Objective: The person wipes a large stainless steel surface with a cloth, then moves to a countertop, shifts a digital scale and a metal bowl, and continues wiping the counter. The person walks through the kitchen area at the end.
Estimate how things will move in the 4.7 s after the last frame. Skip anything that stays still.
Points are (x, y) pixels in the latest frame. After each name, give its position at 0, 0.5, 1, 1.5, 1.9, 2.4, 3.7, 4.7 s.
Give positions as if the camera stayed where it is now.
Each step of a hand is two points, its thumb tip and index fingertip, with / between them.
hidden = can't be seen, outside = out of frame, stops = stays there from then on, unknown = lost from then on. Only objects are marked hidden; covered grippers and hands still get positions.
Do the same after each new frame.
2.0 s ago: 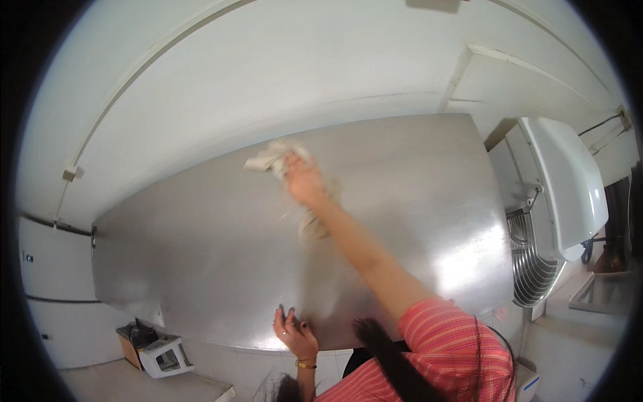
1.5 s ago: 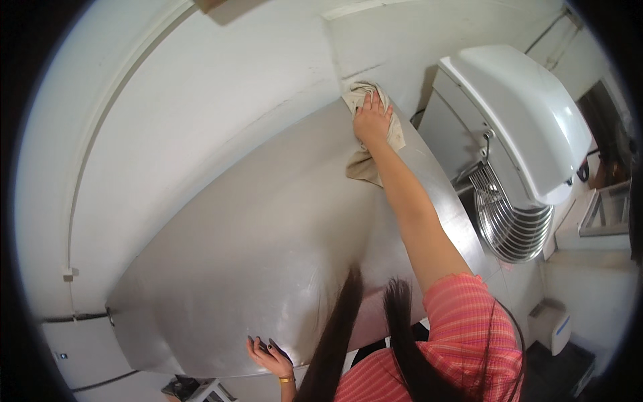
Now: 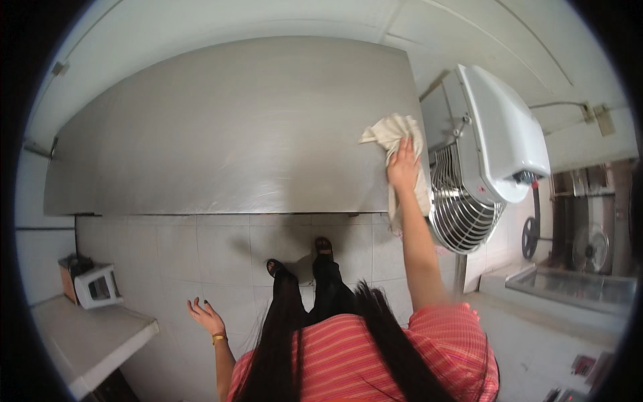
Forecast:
cream cleaning cloth: (400, 151) (325, 158) (342, 101) (418, 105) (351, 103) (240, 177) (282, 109) (259, 144)
left hand: (205, 303)/(196, 298) (227, 308)/(217, 302) (220, 324)/(213, 321) (225, 334)/(220, 331) (217, 314)/(211, 310) (222, 302)/(214, 296) (245, 328)/(240, 329) (250, 328)/(245, 330)
right hand: (392, 152)/(403, 136) (332, 159)/(329, 137) (317, 110)/(318, 92) (408, 100)/(421, 96) (358, 113)/(360, 96) (235, 193)/(226, 171) (266, 123)/(270, 104) (239, 157)/(236, 136)

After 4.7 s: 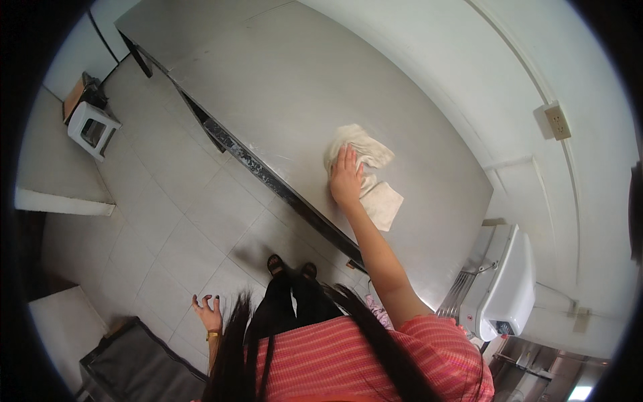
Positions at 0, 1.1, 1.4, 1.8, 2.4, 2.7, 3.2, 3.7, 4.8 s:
cream cleaning cloth: (364, 171) (365, 165) (369, 155) (427, 188) (449, 159) (304, 130) (421, 192) (302, 155) (393, 252)
left hand: (215, 299)/(208, 297) (213, 296)/(206, 294) (216, 297)/(209, 295) (210, 286)/(203, 283) (211, 301)/(201, 298) (215, 284)/(206, 279) (201, 286)/(192, 282) (189, 285)/(182, 280) (216, 332)/(207, 331)
right hand: (340, 165)/(352, 147) (343, 169)/(350, 148) (351, 166)/(355, 146) (422, 197)/(434, 188) (429, 145)/(438, 138) (281, 133)/(282, 112) (407, 183)/(423, 179) (291, 162)/(305, 145) (373, 259)/(378, 240)

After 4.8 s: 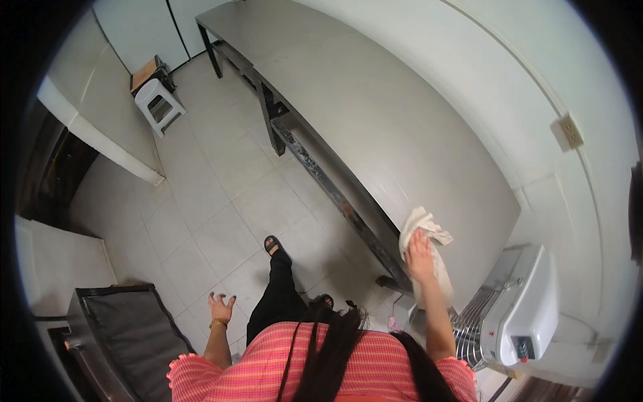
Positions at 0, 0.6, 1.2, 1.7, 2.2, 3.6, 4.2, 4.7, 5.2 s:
cream cleaning cloth: (426, 246) (292, 81) (279, 40) (333, 68) (285, 75) (364, 56) (423, 103) (376, 77) (418, 152)
left hand: (232, 300)/(222, 297) (197, 279)/(190, 279) (207, 227)/(203, 228) (216, 195)/(211, 196) (195, 212)/(191, 213) (190, 177)/(187, 176) (212, 161)/(211, 160) (215, 158)/(212, 159) (208, 160)/(207, 158)
right hand: (407, 251)/(414, 232) (271, 85)/(268, 73) (303, 16)/(302, 11) (328, 63)/(344, 58) (276, 77)/(284, 61) (343, 56)/(352, 49) (424, 96)/(435, 97) (365, 82)/(377, 76) (406, 144)/(423, 144)

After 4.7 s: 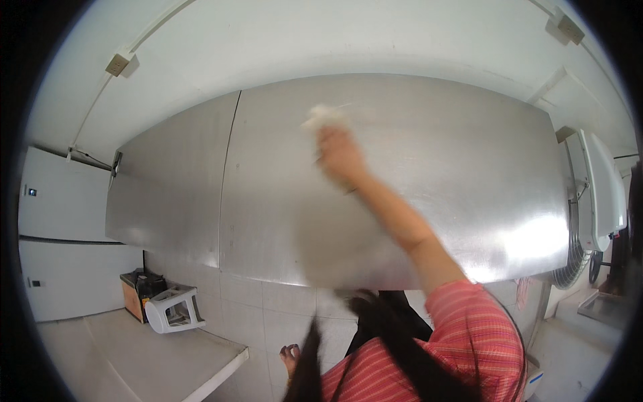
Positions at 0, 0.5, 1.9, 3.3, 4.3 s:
cream cleaning cloth: (330, 136) (455, 183) (390, 244) (435, 191) (471, 122)
left hand: (296, 344)/(293, 344) (289, 346)/(284, 343) (296, 341)/(292, 339) (391, 256)/(377, 235) (423, 262)/(408, 241)
right hand: (327, 154)/(329, 132) (438, 186)/(450, 167) (391, 256)/(397, 233) (435, 215)/(438, 190) (463, 121)/(468, 105)

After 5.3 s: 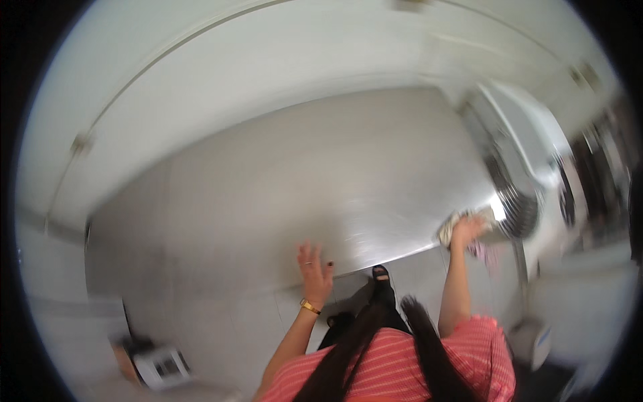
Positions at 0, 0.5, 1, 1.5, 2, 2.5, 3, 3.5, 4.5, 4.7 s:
cream cleaning cloth: (462, 227) (231, 251) (149, 273) (148, 308) outside outside outside (544, 392) outside outside
left hand: (327, 265)/(317, 248) (237, 359)/(229, 355) (246, 384)/(244, 386) (313, 374)/(324, 372) outside/(346, 401) (382, 378)/(379, 367) (422, 341)/(415, 333) (541, 365)/(540, 365) (558, 386)/(555, 378) (560, 386)/(555, 384)
right hand: (463, 217)/(478, 216) (228, 268)/(225, 246) (155, 284)/(143, 271) (148, 312)/(149, 314) outside outside outside (542, 390)/(547, 390) outside outside

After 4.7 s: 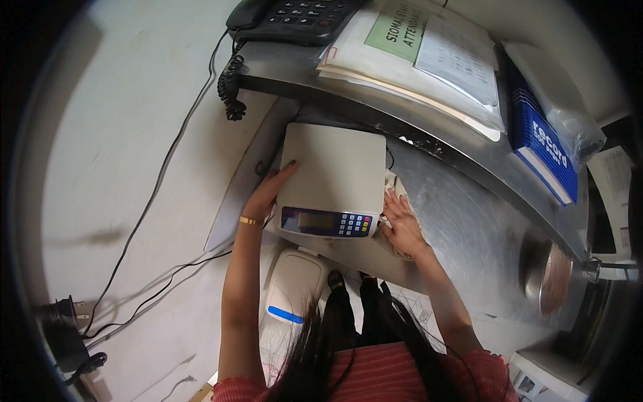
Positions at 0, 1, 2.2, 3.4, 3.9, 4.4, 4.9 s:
cream cleaning cloth: (399, 209) (409, 188) (489, 228) (545, 169) (545, 247) (450, 256) (504, 293)
white digital scale with blue keypad: (333, 181) (305, 192) (319, 176) stops
left hand: (292, 166)/(295, 166) (256, 183)/(262, 178) (351, 209)/(355, 199) (539, 177)/(545, 161) (537, 164)/(541, 147) (530, 277)/(525, 267) (536, 264)/(533, 262)
right hand: (383, 226)/(379, 199) (399, 180)/(407, 159) (498, 219)/(505, 214) (550, 135)/(550, 127) (558, 237)/(559, 235) (444, 260)/(451, 245) (506, 283)/(513, 273)

